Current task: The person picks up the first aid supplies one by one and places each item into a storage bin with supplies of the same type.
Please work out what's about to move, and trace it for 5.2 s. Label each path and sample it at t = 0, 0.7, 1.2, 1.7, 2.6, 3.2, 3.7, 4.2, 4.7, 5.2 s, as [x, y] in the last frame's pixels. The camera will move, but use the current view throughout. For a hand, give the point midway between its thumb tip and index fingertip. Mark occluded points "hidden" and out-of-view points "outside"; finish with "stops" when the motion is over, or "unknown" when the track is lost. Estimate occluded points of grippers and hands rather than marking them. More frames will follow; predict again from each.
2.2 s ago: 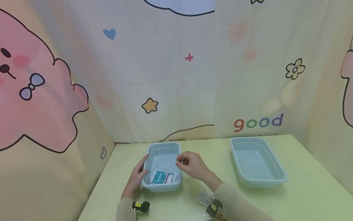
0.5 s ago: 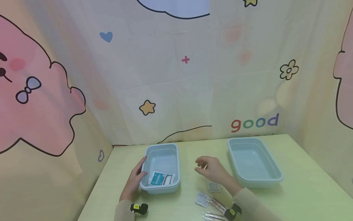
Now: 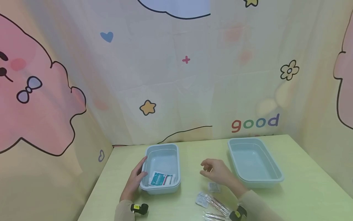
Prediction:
light blue plastic bin: [161, 168] [161, 168] [161, 168] [162, 168] [169, 168] [172, 168] stops
right hand: [202, 166] [206, 169] [207, 170] [207, 172] [209, 175] [212, 179] [214, 181] [215, 181] [214, 179] [212, 175]

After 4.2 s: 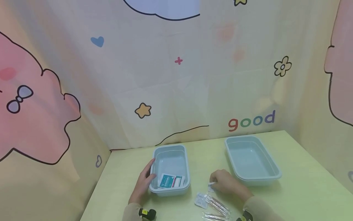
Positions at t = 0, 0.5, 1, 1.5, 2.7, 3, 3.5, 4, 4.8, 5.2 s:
small white wipe packet: [212, 187] [211, 186] [210, 183] [209, 179] [208, 174] [207, 173] [205, 171] [204, 170] [200, 169] [196, 168]
right hand: [213, 181] [212, 180] [210, 175] [209, 172] [207, 167] [207, 166] [206, 164] [204, 163] [200, 162] [196, 161]

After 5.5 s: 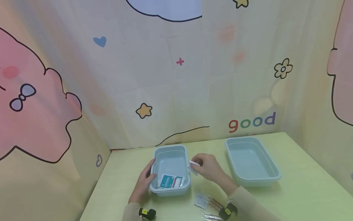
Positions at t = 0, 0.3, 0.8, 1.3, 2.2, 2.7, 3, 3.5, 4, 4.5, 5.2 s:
small white wipe packet: [194, 168] [191, 167] [186, 167] [183, 170] [180, 173] [180, 175] [179, 184] stops
right hand: [193, 161] [191, 161] [186, 161] [183, 164] [181, 167] [181, 168] [181, 168] [186, 167] [191, 169] [195, 173] [196, 177]

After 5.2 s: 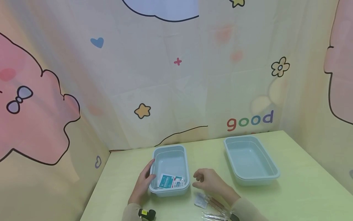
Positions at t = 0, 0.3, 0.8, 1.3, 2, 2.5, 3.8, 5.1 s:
small white wipe packet: [201, 201] [201, 201] [201, 201] [201, 201] [201, 201] [201, 201] [201, 200] [201, 193]
right hand: [195, 177] [195, 177] [196, 179] [196, 181] [197, 184] [198, 188] [200, 191] [201, 183]

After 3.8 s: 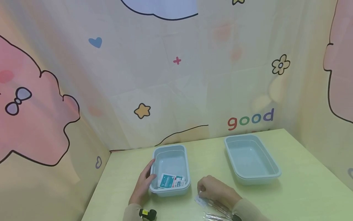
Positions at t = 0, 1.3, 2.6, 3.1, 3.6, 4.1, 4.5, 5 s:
small white wipe packet: [202, 200] [202, 193] [198, 182] [197, 180] [197, 179] [196, 177] [194, 175] [191, 174]
right hand: [201, 190] [202, 183] [199, 172] [198, 170] [198, 169] [197, 168] [195, 166] [192, 165]

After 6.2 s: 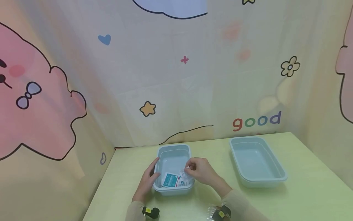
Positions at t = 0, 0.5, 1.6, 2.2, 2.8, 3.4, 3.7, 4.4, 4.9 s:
small white wipe packet: [186, 176] [183, 176] [173, 179] [173, 179] [173, 179] [173, 179] [173, 179] hidden hidden
left hand: [163, 161] [163, 161] [164, 160] [161, 158] [157, 153] [161, 152] [167, 153] [180, 160] [192, 166]
right hand: [188, 166] [186, 166] [187, 165] [195, 161] [212, 152] [231, 144] [243, 140] [259, 137] [263, 139]

